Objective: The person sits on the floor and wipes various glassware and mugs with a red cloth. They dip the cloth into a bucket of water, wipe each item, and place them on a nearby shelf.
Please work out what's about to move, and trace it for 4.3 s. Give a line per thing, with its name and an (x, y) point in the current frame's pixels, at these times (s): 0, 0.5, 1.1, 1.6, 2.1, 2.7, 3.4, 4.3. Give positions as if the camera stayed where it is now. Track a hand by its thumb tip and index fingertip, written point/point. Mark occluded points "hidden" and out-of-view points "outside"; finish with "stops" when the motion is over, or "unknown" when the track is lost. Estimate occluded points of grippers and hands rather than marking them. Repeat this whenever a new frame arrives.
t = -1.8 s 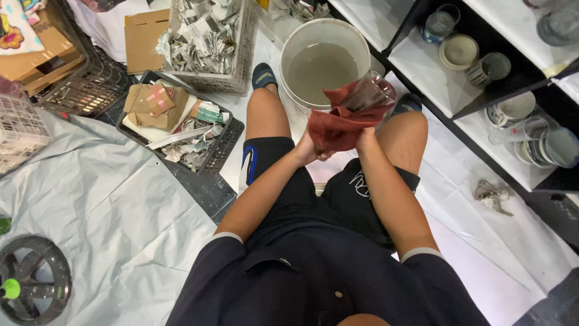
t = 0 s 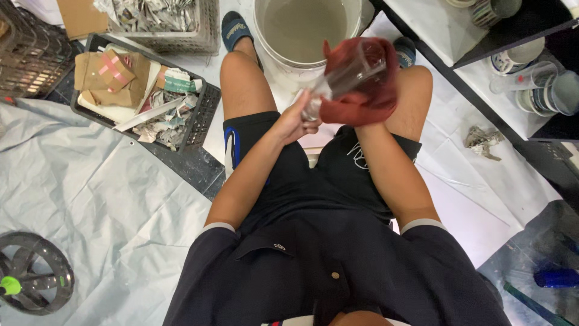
red cloth: hidden hidden (342, 142) (349, 87) (358, 79) (347, 83) (371, 66) (394, 57)
tall ribbed clear glass: (348, 76) (337, 56) (321, 59) outside outside hidden hidden hidden
left hand: (304, 87)/(326, 95) (309, 96)/(306, 82) (323, 127)/(331, 77) (320, 49)/(306, 17) outside (367, 5)/outside (354, 24)/(353, 23) (382, 30)/(382, 23)

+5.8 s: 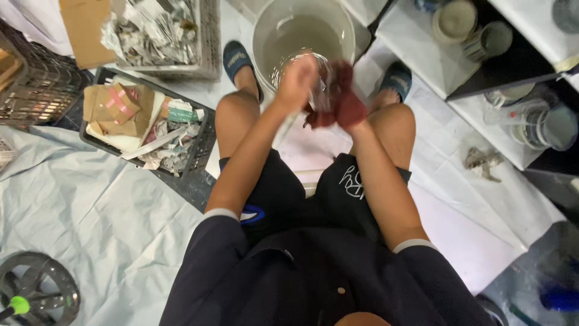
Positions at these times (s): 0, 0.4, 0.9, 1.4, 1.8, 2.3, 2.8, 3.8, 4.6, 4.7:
red cloth: (340, 100) (320, 97) (317, 112) (358, 88) (302, 144) (310, 120) (310, 122) (312, 117) (317, 117) (319, 115)
small clear glass: (320, 86) (298, 87) (288, 82) (301, 90) (297, 110) (295, 100) (300, 102) (295, 101) (302, 96) (299, 95)
left hand: (314, 66)/(314, 73) (305, 92)/(293, 97) (293, 88)/(294, 71) (288, 91)/(298, 84) (287, 90)/(298, 96) (290, 98)/(287, 84) (295, 81)/(301, 101) (282, 75)/(299, 94) (290, 99)/(295, 83) (279, 86)/(293, 87)
right hand: (323, 87)/(324, 75) (289, 105)/(300, 76) (287, 109)/(290, 93) (324, 84)/(329, 47) (298, 150)/(289, 135) (310, 129)/(300, 100) (307, 130)/(296, 117) (306, 117)/(296, 108) (304, 124)/(304, 105) (306, 124)/(302, 105)

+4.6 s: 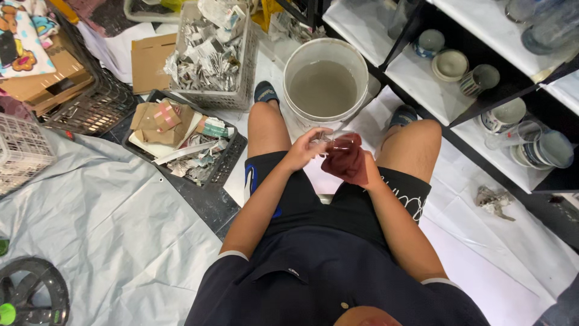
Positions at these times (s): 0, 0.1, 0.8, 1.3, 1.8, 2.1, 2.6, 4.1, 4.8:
red cloth: (346, 159) (347, 159) (352, 158) (351, 160) (345, 161) (338, 171) (344, 191) (351, 193) (347, 197)
small clear glass: (333, 142) (330, 141) (337, 138) (334, 141) (331, 141) (327, 155) (332, 168) hidden (336, 176)
left hand: (322, 144)/(328, 133) (314, 134)/(325, 137) (326, 147)/(328, 127) (321, 136)/(329, 135) (327, 149)/(326, 129) (319, 136)/(321, 152) (323, 172)/(320, 156) unknown
right hand: (334, 165)/(335, 149) (335, 166)/(333, 149) (336, 153)/(336, 145) (334, 163)/(335, 146) (324, 168)/(325, 157) (322, 174)/(317, 166) (327, 194)/(325, 181) (330, 195)/(330, 184) (329, 193)/(327, 179)

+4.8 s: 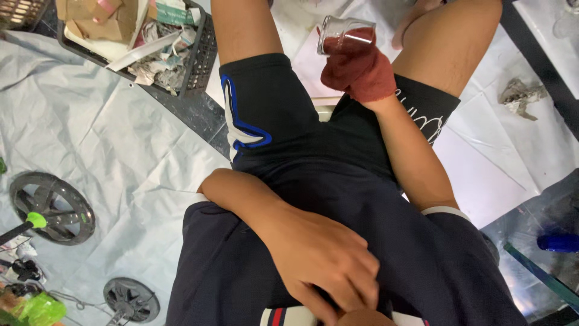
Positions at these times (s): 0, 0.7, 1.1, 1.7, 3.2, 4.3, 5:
red cloth: (359, 72) (357, 66) (357, 66) (356, 65) (351, 66) (347, 54) (353, 61)
small clear glass: (346, 36) (343, 33) (343, 33) (341, 33) (331, 35) (324, 27) (336, 23)
left hand: outside/(337, 317) outside/(355, 323) outside/(338, 315) outside (309, 41)/(310, 31) (313, 14)/(325, 1) (321, 41)/(326, 2)
right hand: (333, 66)/(332, 43) (334, 61)/(332, 39) (336, 68)/(333, 40) (333, 67)/(333, 38) (324, 65)/(321, 43) (320, 56)/(315, 38) (319, 67)/(313, 48)

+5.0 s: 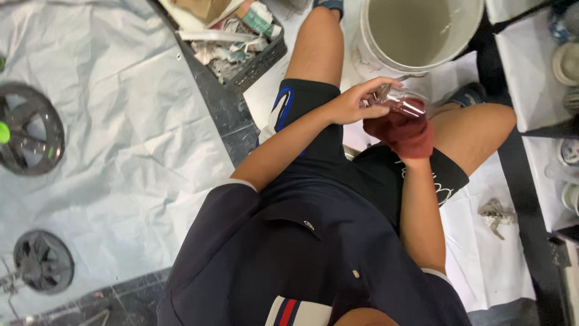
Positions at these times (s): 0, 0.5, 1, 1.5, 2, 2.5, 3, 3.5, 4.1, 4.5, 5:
red cloth: (402, 129) (398, 127) (403, 127) (401, 130) (411, 129) (401, 126) (400, 122) (367, 121) (314, 136) (304, 139) (299, 164)
small clear glass: (400, 101) (394, 101) (401, 105) (394, 105) (394, 109) (410, 100) (395, 95) (346, 103) (291, 131) (273, 134) (268, 163)
left hand: (385, 107)/(397, 86) (381, 102)/(392, 88) (386, 98)/(393, 98) (385, 99)/(381, 112) (384, 125)/(389, 111) (391, 113)/(385, 120) (392, 106)/(403, 76) (345, 104)/(339, 87) (273, 130)/(282, 126) (282, 143)/(261, 128) (273, 175)/(251, 149)
right hand: (374, 124)/(376, 109) (370, 125)/(375, 110) (376, 119)/(387, 101) (378, 121)/(384, 105) (391, 119)/(397, 108) (381, 119)/(398, 92) (378, 117)/(390, 95) (333, 129)/(346, 97) (291, 119)/(292, 111) (294, 126)/(295, 113) (277, 166)/(284, 150)

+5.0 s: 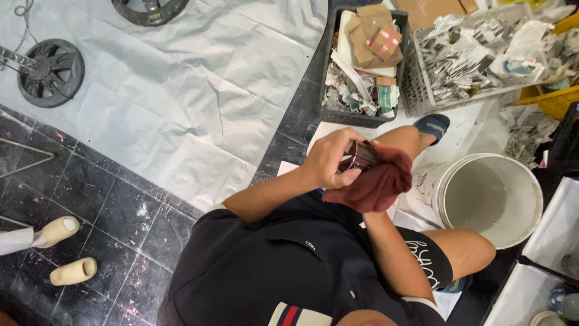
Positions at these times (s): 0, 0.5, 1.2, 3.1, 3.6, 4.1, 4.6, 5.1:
red cloth: (375, 181) (371, 194) (424, 223) (482, 253) (454, 244) (448, 239) (455, 247) (435, 239)
small clear glass: (358, 158) (361, 171) (414, 197) hidden hidden hidden hidden hidden
pale green square cup: hidden hidden hidden hidden hidden hidden (470, 185) (475, 200)
left hand: (360, 169)/(359, 137) (361, 163)/(369, 158) (399, 213)/(440, 199) unknown
right hand: (358, 166)/(377, 162) (356, 187)/(376, 174) (392, 194)/(431, 186) (495, 242)/(477, 223) (471, 238)/(457, 228) (469, 250)/(464, 230) (466, 273)/(472, 257) (451, 245)/(456, 230)

